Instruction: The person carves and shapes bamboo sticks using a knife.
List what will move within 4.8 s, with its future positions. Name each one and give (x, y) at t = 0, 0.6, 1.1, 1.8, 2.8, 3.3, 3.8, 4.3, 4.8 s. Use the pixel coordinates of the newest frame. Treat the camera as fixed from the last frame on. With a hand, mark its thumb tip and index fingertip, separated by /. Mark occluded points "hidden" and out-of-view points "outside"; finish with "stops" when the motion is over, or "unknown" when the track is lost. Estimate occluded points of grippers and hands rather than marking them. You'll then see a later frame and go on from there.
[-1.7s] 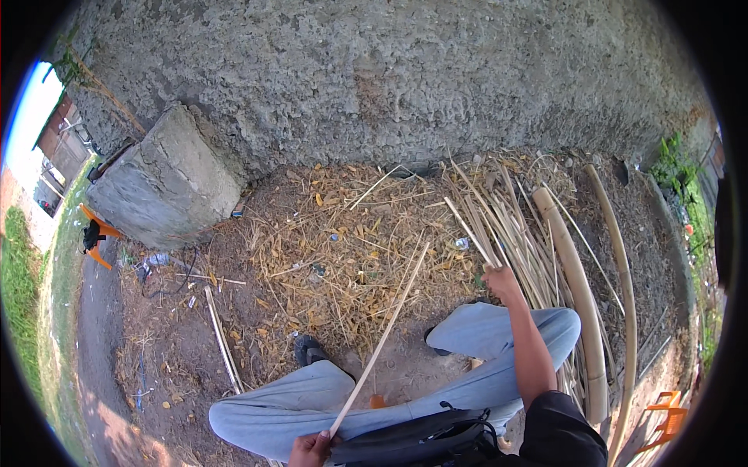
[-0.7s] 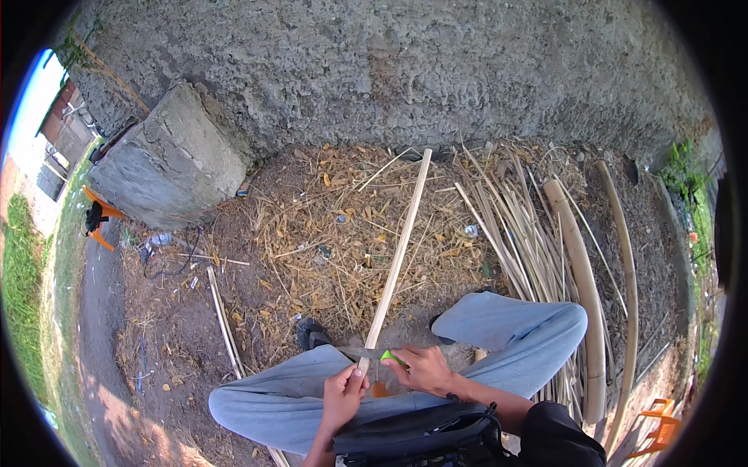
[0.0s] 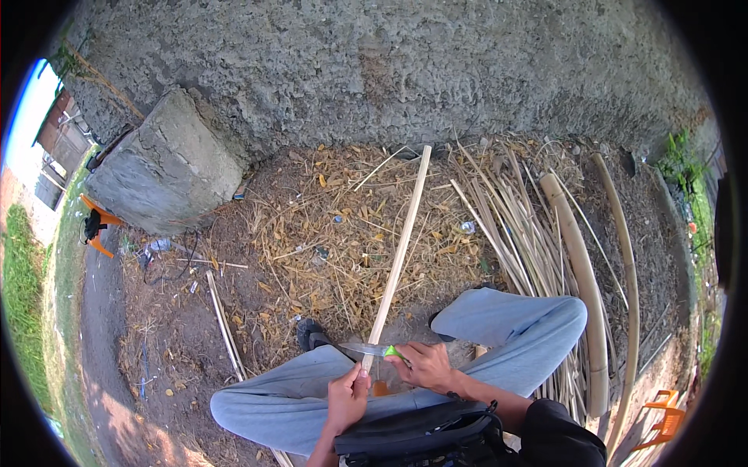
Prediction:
flat bamboo strip: (399, 260) (403, 257) (406, 264) (426, 293) (398, 321) (392, 322) (388, 348) (378, 320) (406, 275)
green-handled knife: (385, 350) (387, 342) (394, 333) (449, 270) (443, 279) (420, 301) (456, 257) (472, 263) (392, 334)
left hand: (364, 373)/(366, 366) (366, 370)/(367, 368) (366, 375)/(367, 375) (357, 393)/(355, 384) (331, 422)/(332, 420) (331, 424)/(332, 418) (319, 442)/(321, 435) (322, 426)/(321, 419) (357, 378)/(355, 363)
right hand: (388, 360)/(397, 350) (391, 348)/(400, 341) (396, 341)/(407, 336) (452, 276)/(456, 280) (448, 283)/(451, 284) (425, 308)/(431, 306) (453, 267)/(458, 272) (472, 265)/(462, 277) (395, 342)/(397, 334)

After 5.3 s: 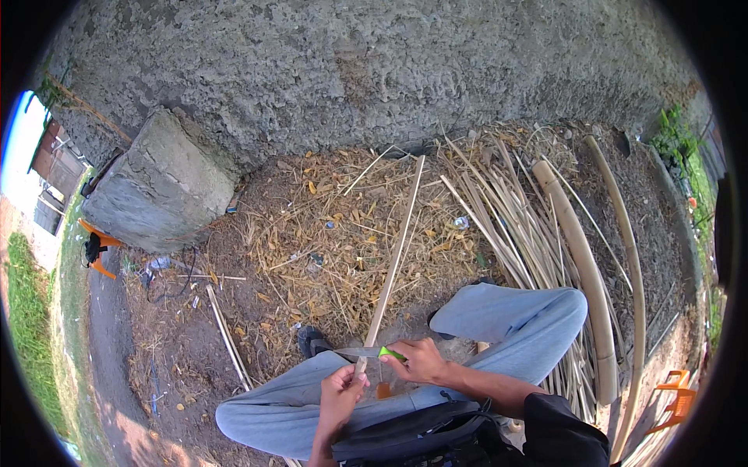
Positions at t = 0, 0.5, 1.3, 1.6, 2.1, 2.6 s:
flat bamboo strip: (393, 269) (389, 264) (424, 282) (424, 282) (413, 300) (408, 316)
green-handled knife: (379, 351) (379, 351) (420, 303) (422, 304) (415, 308) (421, 303)
left hand: (366, 376)/(369, 371) (362, 372)/(368, 370) (389, 380)/(378, 362) (378, 373)/(376, 371) (365, 352)/(369, 357) (322, 400)/(316, 375)
right hand: (384, 360)/(389, 351) (385, 358)/(389, 350) (399, 323)/(402, 322) (399, 324)/(403, 322) (396, 327)/(398, 325) (400, 321)/(404, 324)

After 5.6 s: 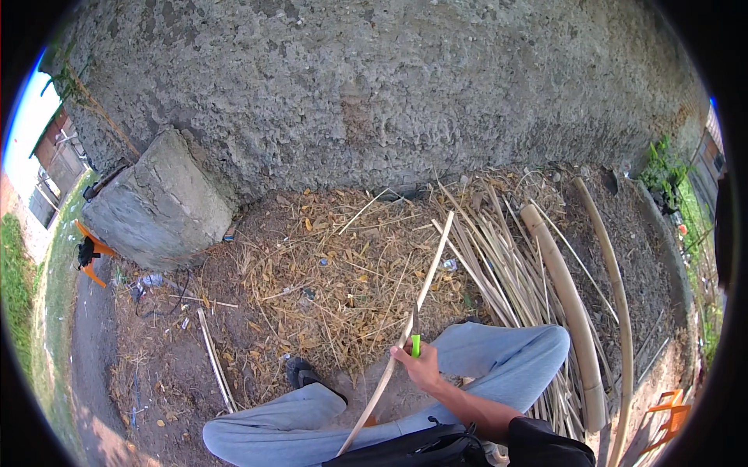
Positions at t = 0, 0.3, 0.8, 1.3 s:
flat bamboo strip: (406, 334) (392, 314) (374, 298) (380, 303)
green-handled knife: (416, 333) (399, 333) (374, 360) (370, 377)
left hand: outside (369, 396)/(357, 385) (353, 389)/(362, 392) (353, 395)/(357, 393)
right hand: (392, 349)/(396, 350) (374, 354)/(381, 352) (380, 368)/(382, 353) (376, 385)/(378, 370)

